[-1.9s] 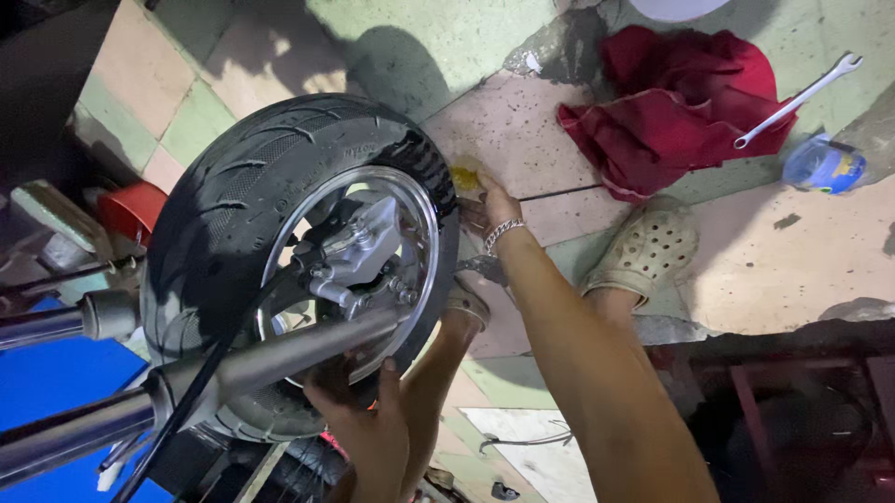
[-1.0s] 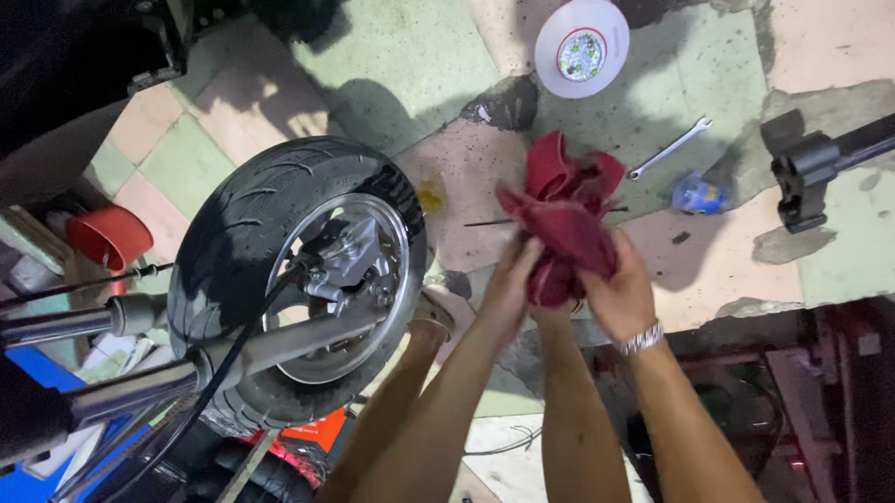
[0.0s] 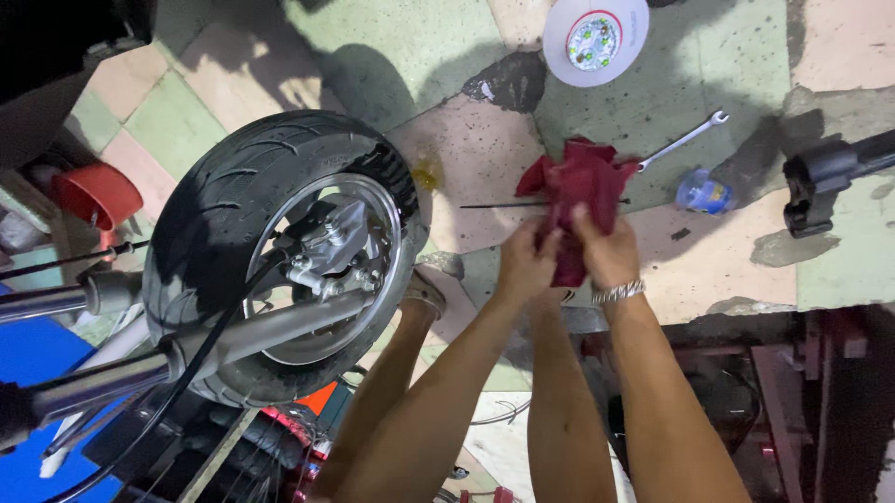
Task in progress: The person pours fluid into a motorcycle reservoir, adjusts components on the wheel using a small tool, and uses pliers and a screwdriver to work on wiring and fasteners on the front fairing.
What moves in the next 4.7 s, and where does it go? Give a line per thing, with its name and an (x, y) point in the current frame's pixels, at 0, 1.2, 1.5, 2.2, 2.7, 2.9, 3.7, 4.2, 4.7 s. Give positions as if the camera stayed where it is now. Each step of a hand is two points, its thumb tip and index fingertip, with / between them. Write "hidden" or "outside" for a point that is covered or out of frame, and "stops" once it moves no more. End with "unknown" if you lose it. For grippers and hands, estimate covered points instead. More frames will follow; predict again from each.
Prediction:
red cloth rag: (580, 196) (589, 151) stops
left hand: (556, 229)/(553, 222) outside outside outside unknown
right hand: (585, 206)/(585, 210) outside/(540, 423) outside outside unknown

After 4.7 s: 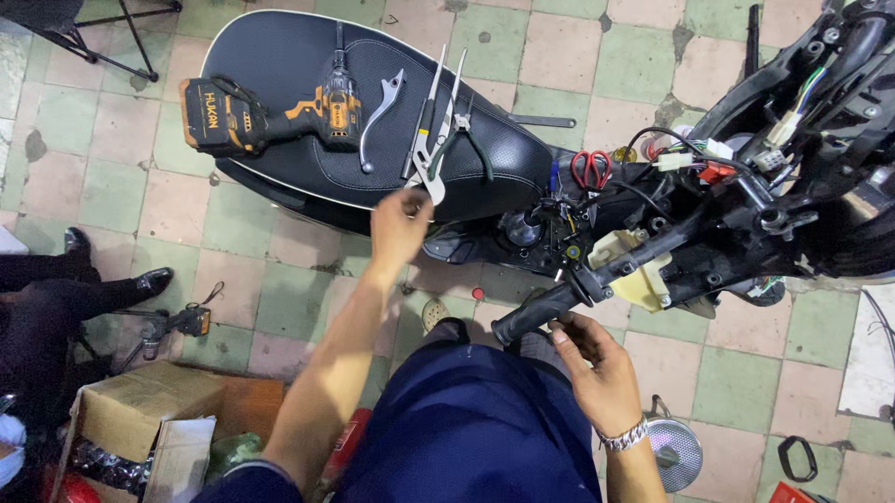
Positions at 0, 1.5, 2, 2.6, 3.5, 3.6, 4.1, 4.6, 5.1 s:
small metal piston with spring: hidden hidden hidden hidden (658, 222) (725, 216) (800, 199) (877, 196) (869, 203)
left hand: (433, 202)/(429, 198) (555, 243)/(552, 241) (571, 243)/(560, 234) (588, 227)/(583, 223) (620, 236)/(621, 209) (687, 225)/(696, 198) (751, 218)/(763, 187) (840, 225)/(870, 190) (839, 218)/(868, 191)
right hand: (558, 337)/(561, 319) (572, 354)/(585, 343) (581, 365)/(593, 355) (559, 299)/(565, 290) (755, 238)/(777, 218) (762, 233)/(776, 213) (783, 223)/(788, 208) (762, 228)/(782, 215) (765, 231)/(784, 213)

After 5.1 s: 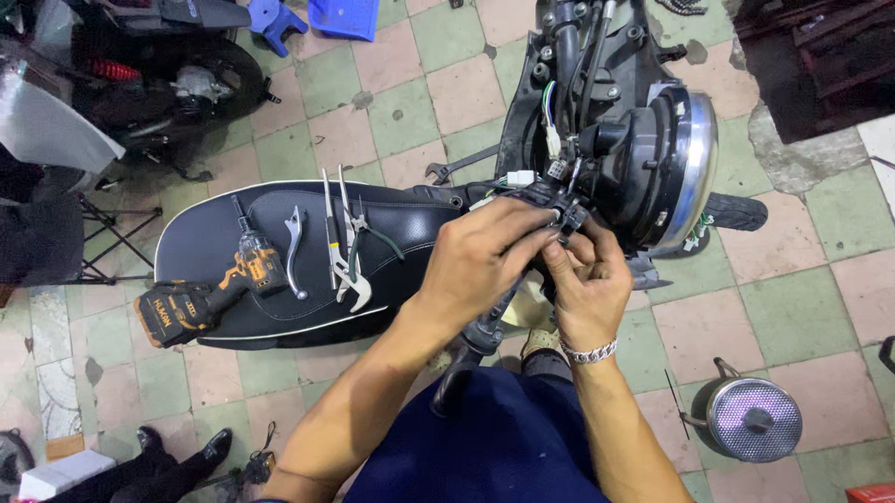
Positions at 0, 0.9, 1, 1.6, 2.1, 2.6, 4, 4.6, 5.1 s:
green-handled circlip pliers: (364, 232) (364, 232) (364, 232) (364, 232) (364, 232) (364, 232) (356, 244) (304, 275) (859, 370)
left hand: (546, 237)/(548, 211) (551, 238)/(549, 185) (549, 235)/(553, 189) (556, 243)/(536, 190) (553, 234)/(541, 216) (548, 233)/(540, 205) (353, 250)/(343, 246) (301, 278)/(313, 273) (836, 372)/(823, 364)
right hand: (551, 245)/(573, 216) (554, 243)/(575, 213) (555, 244)/(574, 213) (559, 250)/(578, 221) (559, 251)/(580, 218) (558, 249)/(579, 217) (344, 277)/(373, 227) (302, 316)/(332, 288) (835, 447)/outside

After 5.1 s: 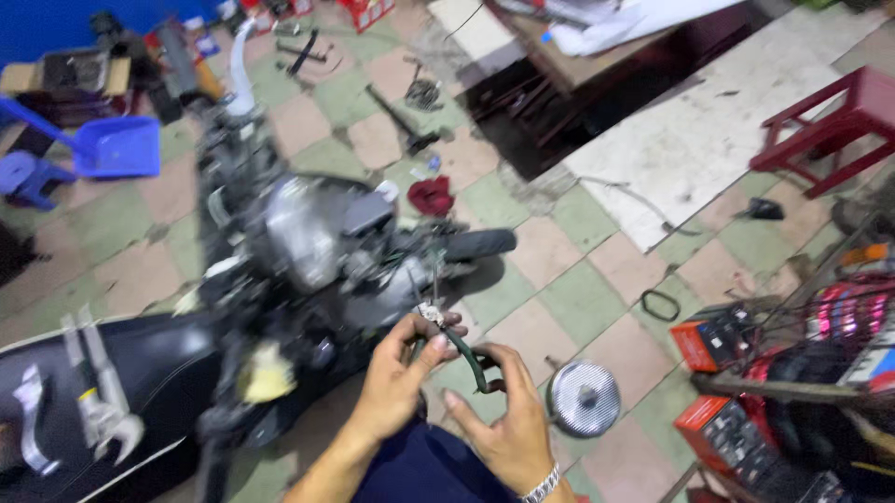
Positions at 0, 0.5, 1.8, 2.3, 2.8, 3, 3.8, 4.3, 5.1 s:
green-handled circlip pliers: (445, 333) (544, 115) outside outside outside outside outside outside (443, 306)
left hand: (439, 339)/(441, 336) (519, 149)/(521, 149) outside outside outside outside outside/(521, 2) outside (461, 315)/(449, 318)
right hand: (447, 394)/(476, 346) (609, 118)/(617, 109) outside outside outside outside outside (511, 54)/(496, 65) (473, 319)/(446, 340)

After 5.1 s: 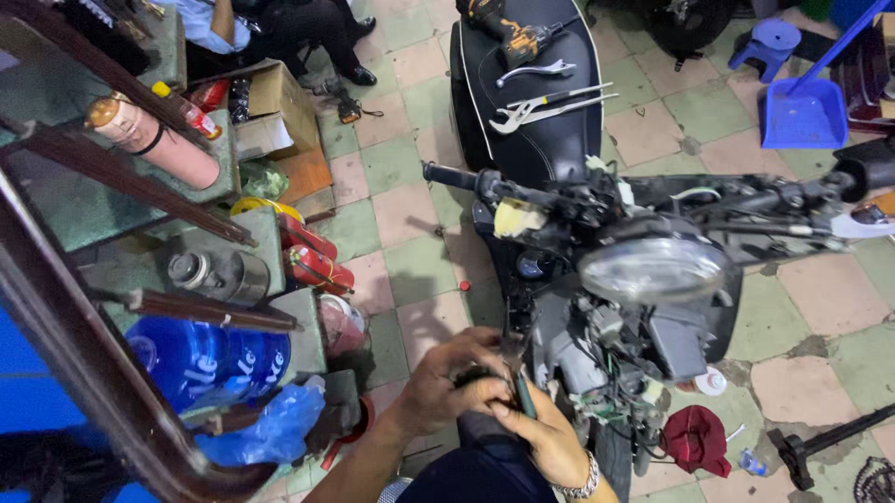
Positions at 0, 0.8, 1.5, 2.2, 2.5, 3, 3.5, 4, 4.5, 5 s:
green-handled circlip pliers: (516, 374) (520, 191) (498, 166) (492, 169) (492, 168) (493, 181) (488, 179) (487, 170) (506, 108) (573, 88)
left hand: (502, 391)/(504, 378) (543, 119)/(559, 124) (556, 120)/(573, 132) (556, 120)/(573, 128) (558, 122)/(574, 130) (549, 122)/(564, 126) (543, 126)/(557, 127) (554, 155)/(554, 171) (547, 194)/(536, 218) (556, 182)/(625, 163)
right hand: (501, 410)/(491, 373) (516, 205)/(500, 194) (486, 172)/(484, 163) (478, 173)/(478, 165) (478, 173)/(480, 166) (473, 176)/(478, 187) (471, 171)/(478, 188) (465, 153)/(507, 178) (458, 94)/(491, 126) (519, 64)/(527, 100)

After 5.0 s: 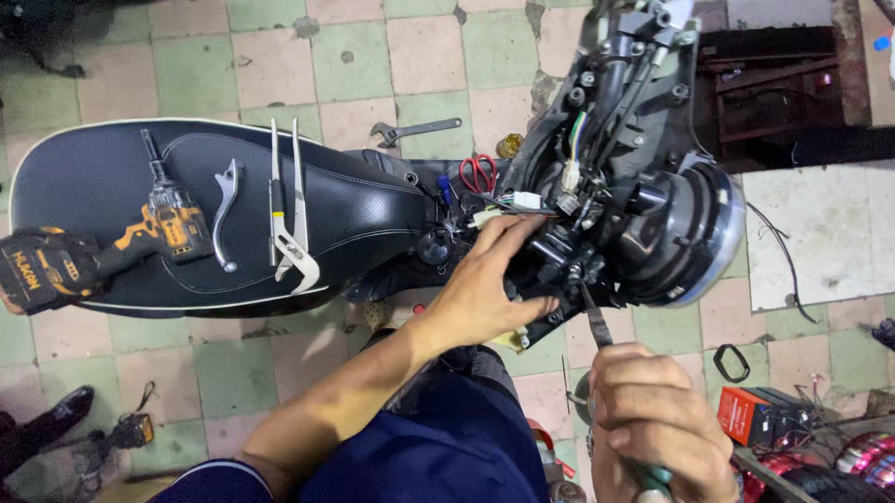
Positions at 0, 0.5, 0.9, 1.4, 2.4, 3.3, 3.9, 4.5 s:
green-handled circlip pliers: (606, 349) (588, 328) (595, 316) (607, 315) (649, 411) (546, 381) (360, 315) (467, 346)
left hand: (549, 308)/(534, 211) (571, 308)/(544, 212) (575, 298)/(553, 207) (579, 296)/(554, 209) (573, 287)/(556, 226) (492, 316)/(482, 256) (351, 352)/(364, 339) (460, 394)/(468, 352)
right hand: (629, 478)/(627, 435) (539, 416)/(562, 408) (548, 411)/(579, 394) (552, 424)/(580, 393) (628, 438)/(604, 385) (584, 409)/(554, 313) (374, 348)/(384, 297) (459, 400)/(467, 331)

